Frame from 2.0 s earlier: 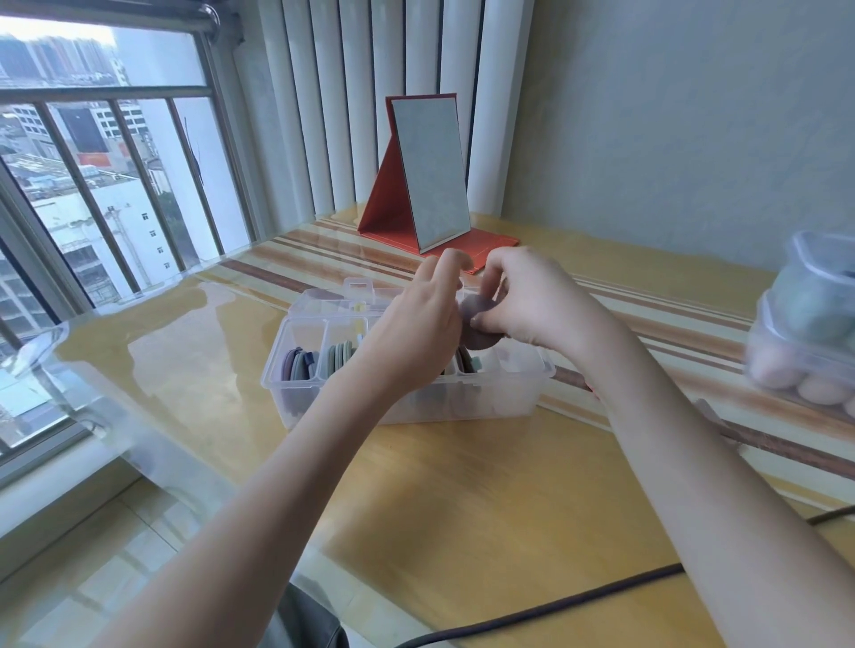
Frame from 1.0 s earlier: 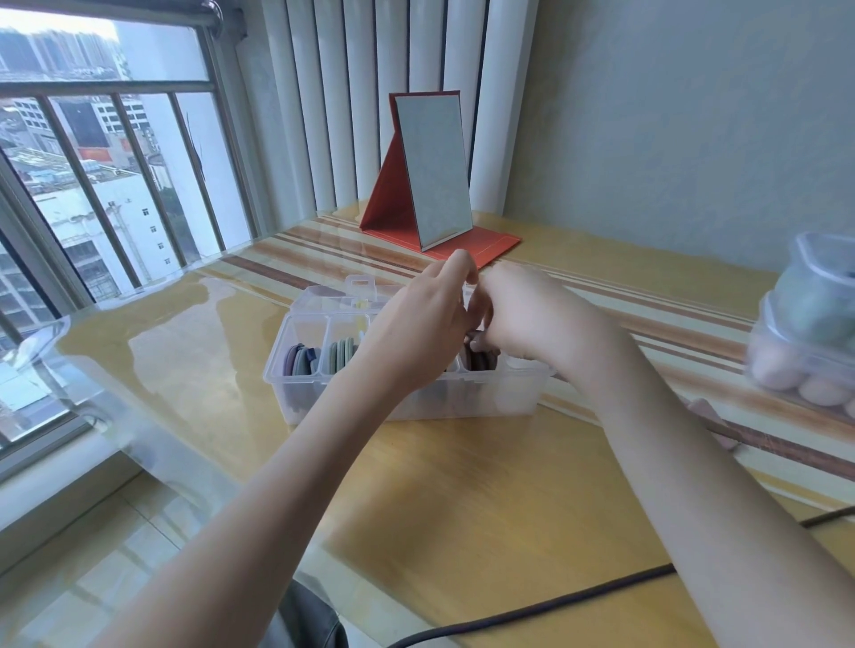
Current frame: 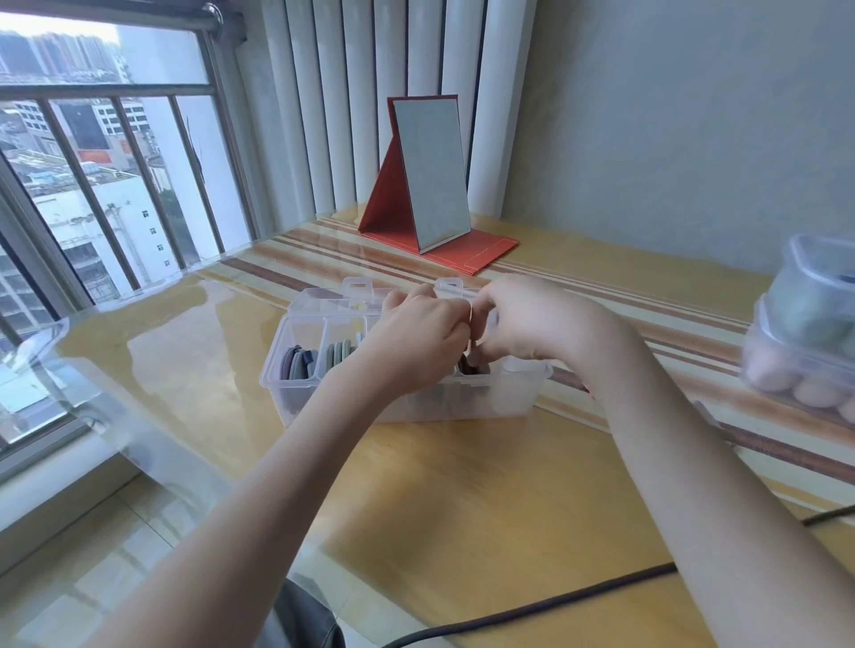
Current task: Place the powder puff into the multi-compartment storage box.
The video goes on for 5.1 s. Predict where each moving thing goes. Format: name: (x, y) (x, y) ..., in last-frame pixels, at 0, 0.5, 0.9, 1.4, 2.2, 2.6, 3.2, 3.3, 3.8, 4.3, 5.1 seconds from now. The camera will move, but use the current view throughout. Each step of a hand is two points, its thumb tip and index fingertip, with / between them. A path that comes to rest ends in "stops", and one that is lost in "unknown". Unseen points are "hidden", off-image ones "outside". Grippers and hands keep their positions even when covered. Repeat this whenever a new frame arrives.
pink powder puff with ribbon: hidden hidden hidden hidden hidden hidden (602, 387) (602, 387) (602, 387) (602, 387) (625, 377)
mauve triangular powder puff: (708, 423) (708, 423) (708, 423) (708, 423) (708, 423) (708, 423) (708, 423) (708, 423) hidden hidden (689, 429)
left hand: (454, 312)/(461, 332) (453, 303)/(466, 310) (450, 312)/(466, 308) (484, 352)/(473, 316) (472, 346)/(458, 322) (482, 343)/(452, 325) (482, 329)/(446, 335) (473, 334)/(446, 334) (474, 341)/(464, 340) (490, 298)/(476, 319) (605, 356)/(617, 343)
right hand: (471, 360)/(469, 349) (459, 351)/(466, 348) (462, 342)/(487, 358) (477, 326)/(488, 323) (466, 349)/(485, 333) (462, 337)/(487, 342) (485, 341)/(493, 339) (462, 366)/(475, 353) (464, 339)/(465, 327) (493, 317)/(474, 326) (644, 419)/(652, 405)

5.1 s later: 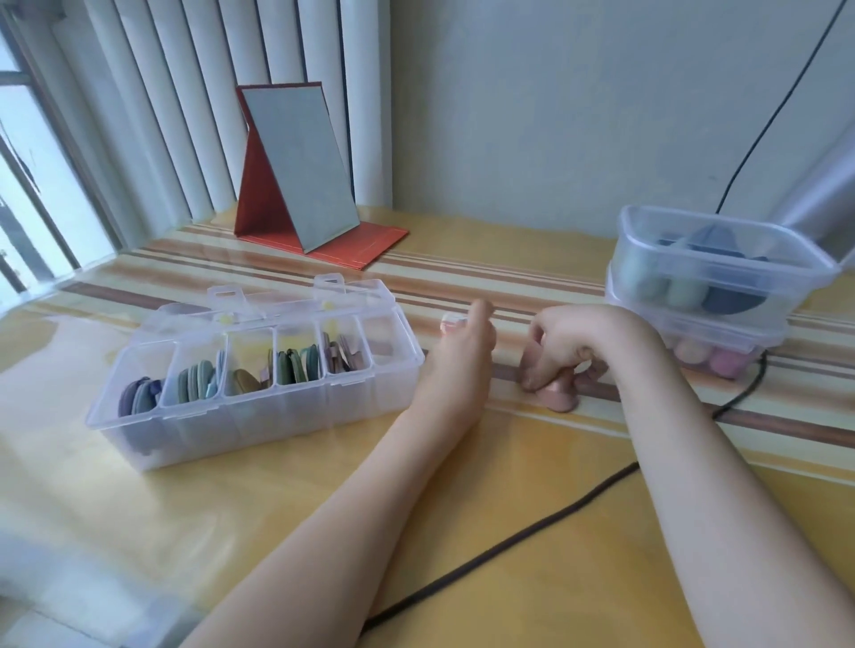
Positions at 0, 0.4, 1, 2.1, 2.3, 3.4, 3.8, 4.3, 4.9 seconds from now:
pink patterned powder puff: (454, 325) (454, 325) (454, 325) (382, 347) (375, 352) stops
pink powder puff with ribbon: (497, 355) (507, 349) hidden (357, 318) (359, 324) (358, 321) (363, 326) (360, 331) (367, 316)
mauve triangular powder puff: (556, 393) (488, 302) (516, 292) (352, 282) (360, 289) (372, 354) (369, 361) hidden hidden
mauve triangular powder puff: (532, 378) (481, 306) (504, 295) (341, 279) (345, 284) (337, 306) (345, 313) (355, 321) (381, 347)
left hand: (483, 336)/(492, 323) (495, 308)/(509, 316) (508, 303)/(500, 311) (349, 274)/(337, 292) (357, 278)/(344, 298) (349, 280)/(358, 282) (351, 280)/(365, 277) (357, 271)/(366, 284) (355, 283)/(363, 281)
right hand: (521, 390)/(528, 375) (478, 319)/(482, 317) (482, 329)/(488, 348) (391, 322)/(388, 344) (377, 330)/(380, 329) (382, 330)/(394, 347) (383, 349)/(390, 362) (370, 302)/(382, 314) (394, 330)/(398, 320)

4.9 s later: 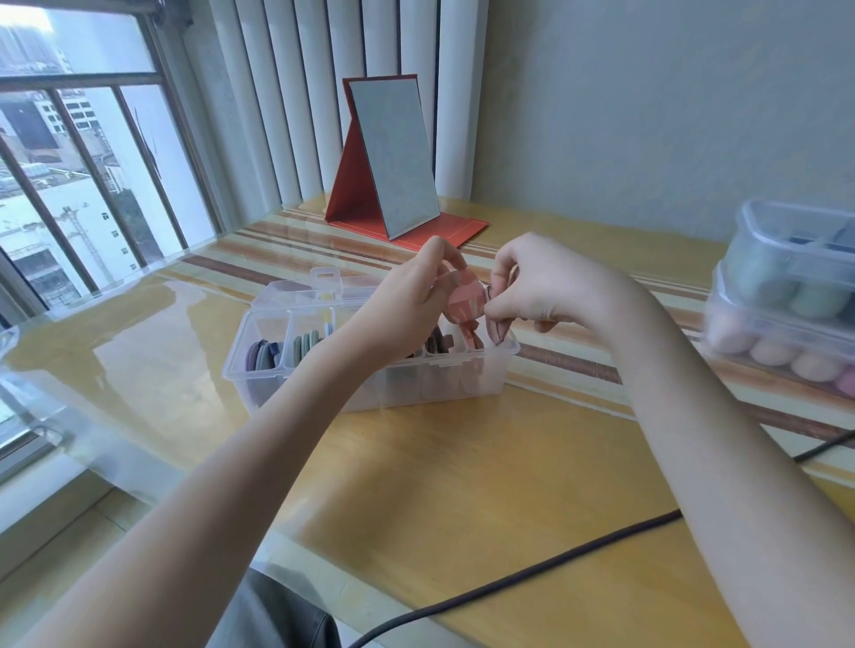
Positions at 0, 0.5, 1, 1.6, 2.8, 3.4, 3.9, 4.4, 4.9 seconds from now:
pink powder puff with ribbon: (464, 299) (459, 296) (465, 281) (469, 283) (483, 325) stops
mauve triangular powder puff: (496, 325) (485, 339) (487, 340) hidden hidden hidden hidden hidden (493, 340)
left hand: (455, 265)/(461, 265) (455, 264)/(453, 257) (453, 266)/(456, 253) (455, 276)/(462, 255) (465, 304)/(466, 258) (436, 307)/(472, 309) (434, 308)/(472, 324) (424, 303)/(467, 309) (271, 254)/(275, 241)
right hand: (489, 314)/(496, 304) (479, 337)/(480, 325) (478, 340)/(486, 317) (463, 276)/(467, 306) (476, 329)/(512, 330) (496, 304)/(483, 294) (492, 312)/(471, 319) (522, 303)/(480, 326) (466, 268)/(474, 274)

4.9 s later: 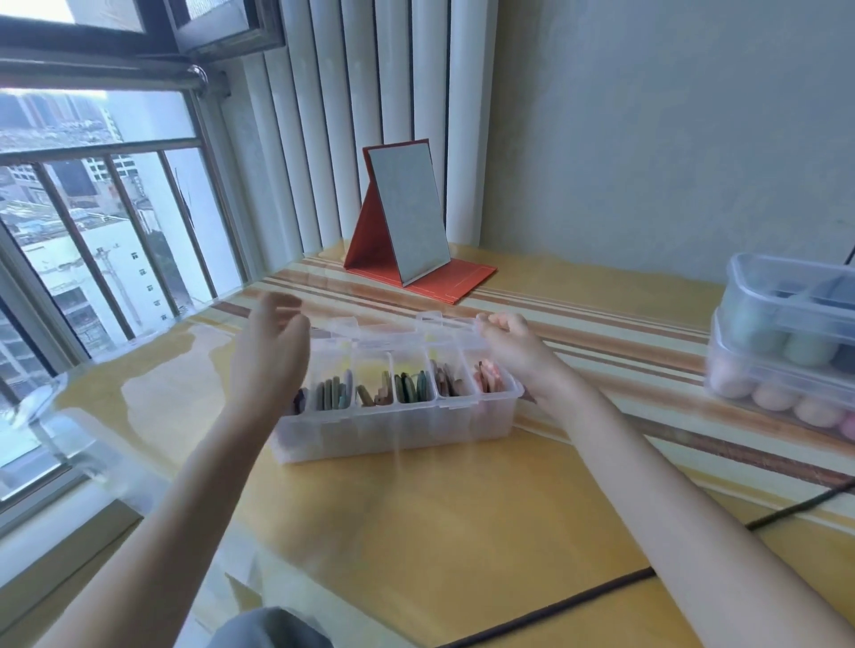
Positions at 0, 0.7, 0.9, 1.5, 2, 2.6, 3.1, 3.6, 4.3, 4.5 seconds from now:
clear compartment box with yellow handle: (395, 401) (417, 387) (408, 390) (403, 386) (424, 363) (589, 242) (587, 234) (610, 232) stops
clear tub of blue and green sponges: (794, 311) (794, 311) (794, 311) (794, 311) (794, 311) (794, 311) (794, 311) (794, 311) (794, 311) (838, 319)
clear tub of pink sponges: (784, 386) (784, 386) (784, 386) (784, 386) (784, 386) (784, 386) (784, 386) (784, 386) (784, 386) (810, 386)
left hand: (299, 310)/(302, 297) (355, 341)/(358, 362) (364, 378)/(345, 366) (376, 396)/(339, 358) (388, 378)/(338, 328) (535, 287)/(498, 251) (534, 283)/(500, 265) (575, 309)/(532, 279) (806, 308)/(722, 270) (795, 292)/(745, 284)
right hand: (474, 319)/(483, 322) (508, 323)/(489, 346) (478, 367)/(494, 338) (471, 381)/(499, 332) (481, 363)/(508, 326) (640, 286)/(649, 284) (638, 286)/(645, 268) (604, 299)/(651, 258) outside outside

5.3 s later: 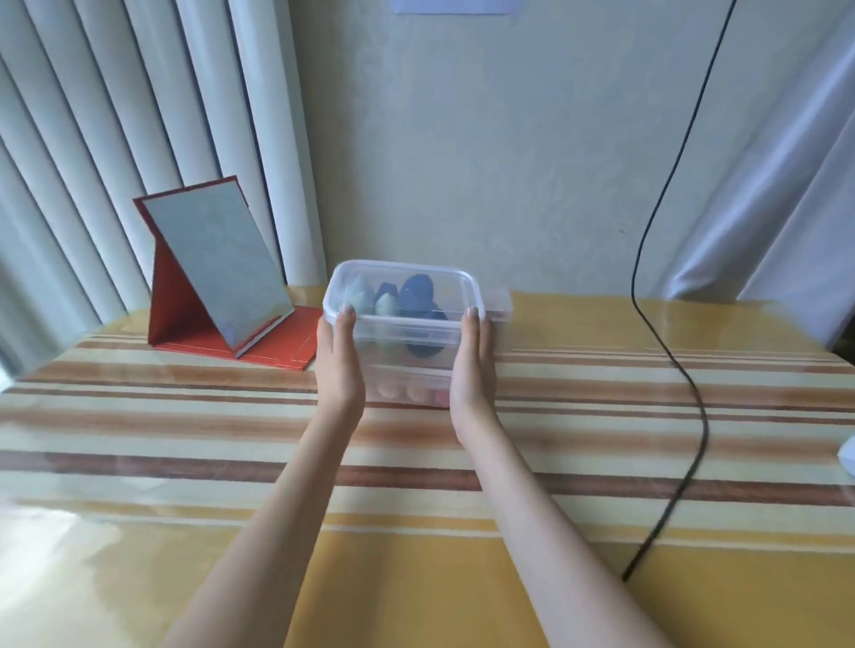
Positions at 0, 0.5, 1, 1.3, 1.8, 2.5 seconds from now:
clear tub of blue and green sponges: (403, 311) (386, 307) (559, 335) (549, 359) (524, 356) (520, 353)
clear tub of pink sponges: (405, 378) (390, 369) (393, 352) (389, 352) (386, 353) (382, 351)
left hand: (349, 305)/(355, 300) (327, 305)/(339, 294) (525, 351)/(485, 323) (516, 369)/(474, 397) (488, 381)/(459, 346) (471, 383)/(459, 345)
right hand: (474, 311)/(469, 302) (442, 295)/(447, 288) (628, 350)/(619, 335) (621, 370)/(597, 367) (564, 346)/(588, 347) (553, 346)/(590, 341)

